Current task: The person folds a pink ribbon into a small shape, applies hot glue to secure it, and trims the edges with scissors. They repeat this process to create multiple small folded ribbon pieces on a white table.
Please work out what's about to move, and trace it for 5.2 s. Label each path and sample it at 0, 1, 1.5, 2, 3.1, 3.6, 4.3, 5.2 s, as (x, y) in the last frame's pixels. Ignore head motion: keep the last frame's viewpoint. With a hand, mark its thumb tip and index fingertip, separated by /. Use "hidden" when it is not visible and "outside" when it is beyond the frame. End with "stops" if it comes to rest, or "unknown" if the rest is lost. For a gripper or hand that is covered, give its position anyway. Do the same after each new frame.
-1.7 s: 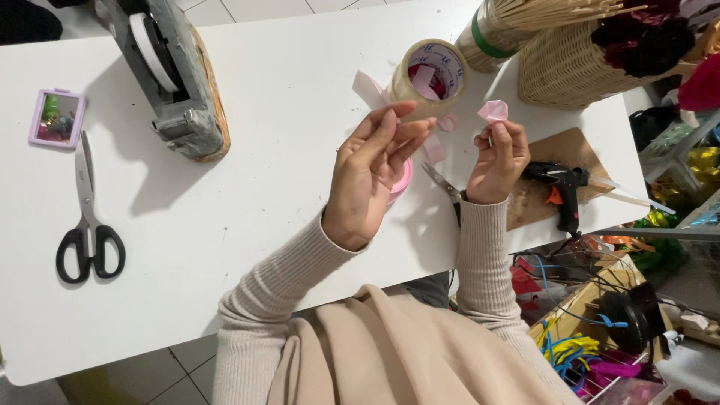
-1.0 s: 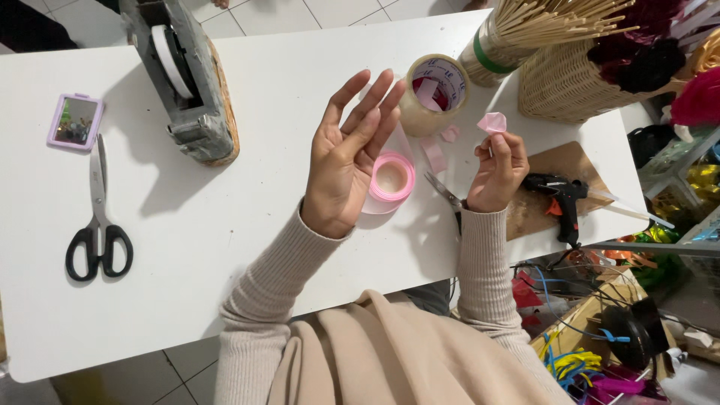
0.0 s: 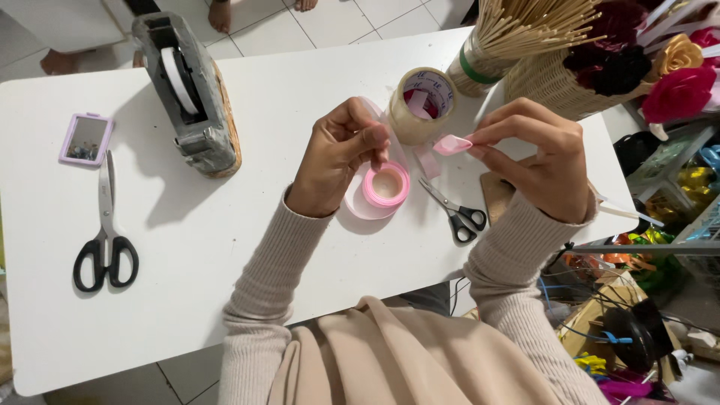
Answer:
small folded pink ribbon petal: (452, 145) (433, 108) (419, 126) (416, 135) (469, 91) (479, 88) (468, 99) (438, 128)
left hand: (385, 127)/(368, 137) (414, 132)/(409, 117) (428, 144)/(415, 129) (426, 144)/(423, 140) (400, 151)/(409, 142) (397, 158)/(386, 154) (404, 159)/(418, 154) (408, 135)/(416, 127)
right hand: (469, 147)/(475, 141) (449, 114)/(448, 109) (435, 130)/(434, 125) (427, 136)/(426, 128) (480, 88)/(486, 88) (491, 83)/(497, 84) (479, 97)/(487, 96) (446, 126)/(454, 96)

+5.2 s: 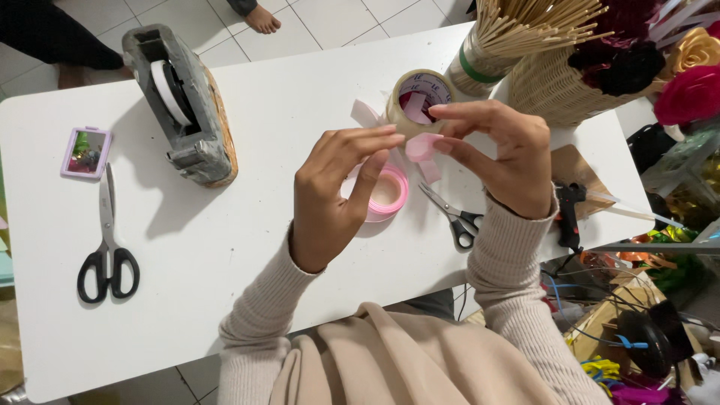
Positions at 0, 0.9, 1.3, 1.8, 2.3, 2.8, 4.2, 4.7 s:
small folded pink ribbon petal: (423, 146) (402, 150) (434, 171) (447, 192) (448, 196) (448, 188) (449, 191) (452, 198)
small black-handled scissors: (452, 214) (452, 214) (457, 220) (484, 234) (463, 239) (460, 230) (462, 237) (465, 238)
left hand: (387, 158)/(396, 149) (398, 148)/(391, 142) (436, 171)/(430, 158) (447, 192)/(445, 185) (450, 198)/(450, 191) (450, 187)/(447, 185) (449, 190)/(449, 187) (456, 196)/(457, 195)
right hand: (431, 144)/(438, 113) (483, 226)/(490, 219) (467, 242)/(478, 231) (462, 275)/(474, 249) (455, 292)/(457, 247) (450, 277)/(456, 241) (449, 272)/(460, 261) (451, 277)/(460, 260)

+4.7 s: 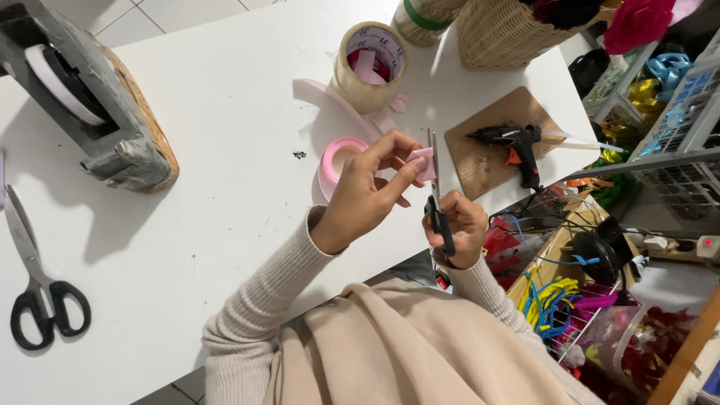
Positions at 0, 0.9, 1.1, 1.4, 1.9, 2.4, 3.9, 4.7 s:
small folded pink ribbon petal: (422, 164) (426, 166) (425, 167) (430, 170) (387, 134) (410, 154) (410, 103) (410, 101)
short pink ribbon strip: (384, 121) (384, 121) (384, 121) (384, 121) (384, 121) (384, 121) (384, 121) (390, 136)
small black-handled scissors: (438, 202) (437, 200) (437, 199) (446, 197) (420, 189) (424, 197) stops
left hand: (426, 162)/(427, 160) (427, 161)/(430, 157) (427, 164)/(428, 161) (432, 166)/(433, 163) (388, 133)/(393, 123) (415, 155)/(410, 149) (305, 151)/(321, 136) (378, 183)/(398, 180)
right hand: (430, 243)/(435, 224) (428, 238)/(433, 222) (429, 239)/(435, 222) (432, 231)/(439, 218) (429, 211)/(444, 199) (437, 190)/(435, 172) (422, 103)/(421, 98) (387, 138)/(396, 132)

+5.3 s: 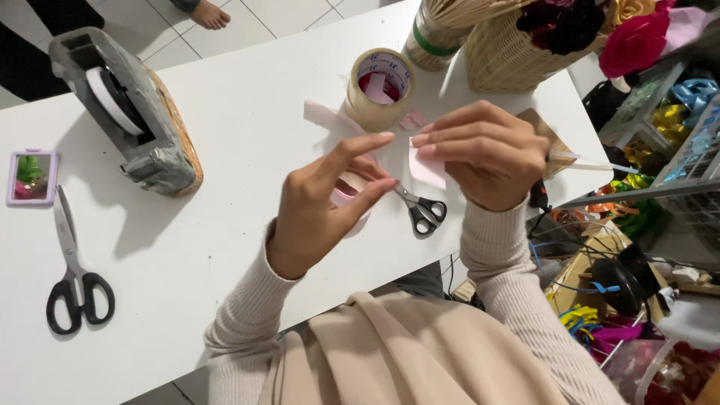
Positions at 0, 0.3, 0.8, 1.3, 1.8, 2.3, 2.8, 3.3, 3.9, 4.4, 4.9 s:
short pink ribbon strip: (426, 164) (408, 187) (394, 169) (395, 178) (415, 186) (420, 185) (438, 190) (439, 190) (436, 194) (435, 193) (432, 188)
black hot glue gun: (540, 194) (540, 194) (540, 194) (540, 194) (536, 158) (546, 163) (599, 194) (521, 215) (481, 201) (477, 202) (509, 203)
left hand: (394, 184)/(387, 144) (386, 178)/(387, 145) (386, 163)/(377, 149) (388, 168)/(387, 160) (402, 177)/(401, 173) (408, 180)/(406, 174) (426, 180)/(419, 181) (426, 184)/(425, 179) (427, 190)/(429, 183) (422, 192)/(428, 184) (419, 186)/(424, 177)
right hand: (427, 155)/(420, 151) (408, 183)/(414, 188) (512, 172)/(486, 176) (564, 171)/(570, 177) (526, 179)/(542, 174) (525, 185)/(546, 177) (563, 213)/(565, 208) (504, 248)/(508, 250) (483, 226)/(494, 227) (479, 227)/(491, 222) (505, 225)/(512, 224)

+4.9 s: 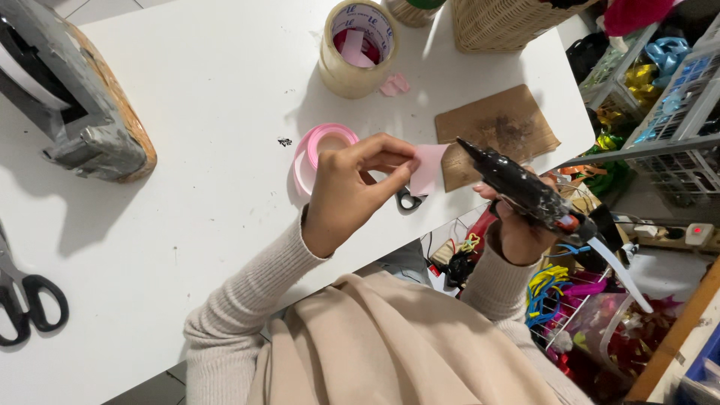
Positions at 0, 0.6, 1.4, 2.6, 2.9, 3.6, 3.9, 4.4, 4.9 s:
short pink ribbon strip: (428, 169) (404, 139) (402, 135) (412, 138) (423, 150) (418, 137) (414, 134) (403, 135) (402, 140)
black hot glue gun: (524, 191) (474, 203) (479, 196) (522, 130) stops
left hand: (410, 165)/(416, 155) (389, 139)/(390, 130) (392, 134)/(389, 126) (399, 140)/(394, 135) (409, 151)/(403, 144) (423, 160)/(423, 157) (423, 163)/(419, 150) (417, 151)/(408, 145) (413, 154)/(401, 145)
right hand: (501, 203)/(507, 201) (460, 212)/(469, 219) (461, 211)/(473, 205) (472, 174)/(482, 157) (440, 180)/(453, 173) (440, 157)/(447, 156) (431, 148)/(441, 151) (417, 152)/(435, 153) (417, 163)/(424, 150)

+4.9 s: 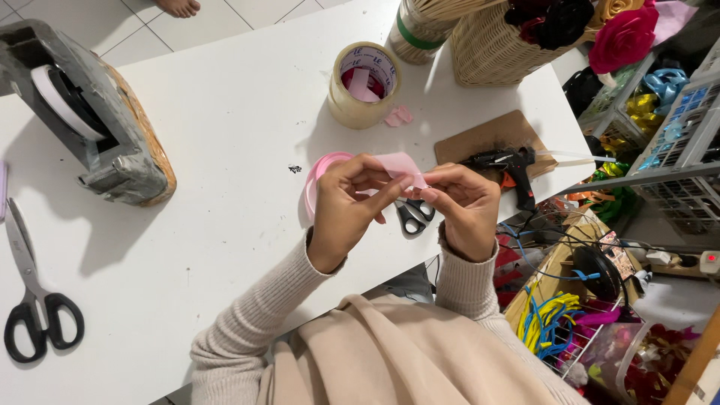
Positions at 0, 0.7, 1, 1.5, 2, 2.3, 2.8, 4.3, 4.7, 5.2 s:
short pink ribbon strip: (403, 170) (400, 168) (395, 157) (408, 170) (409, 172) (409, 171) (416, 184) (415, 230) (415, 215) (402, 199)
left hand: (413, 182)/(401, 175) (414, 178)/(407, 170) (406, 174)/(404, 173) (414, 187)/(410, 182) (416, 189)/(411, 182) (414, 186)/(412, 182) (409, 193)/(409, 195) (422, 210)/(422, 224) (419, 199)/(420, 203) (409, 185)/(407, 186)
right hand: (418, 190)/(423, 178) (417, 181)/(423, 182) (413, 183)/(420, 183) (425, 193)/(425, 178) (415, 189)/(421, 187) (421, 188)/(424, 185) (478, 165)/(473, 167) (435, 216)/(431, 222) (439, 199)/(431, 188) (415, 182)/(416, 182)

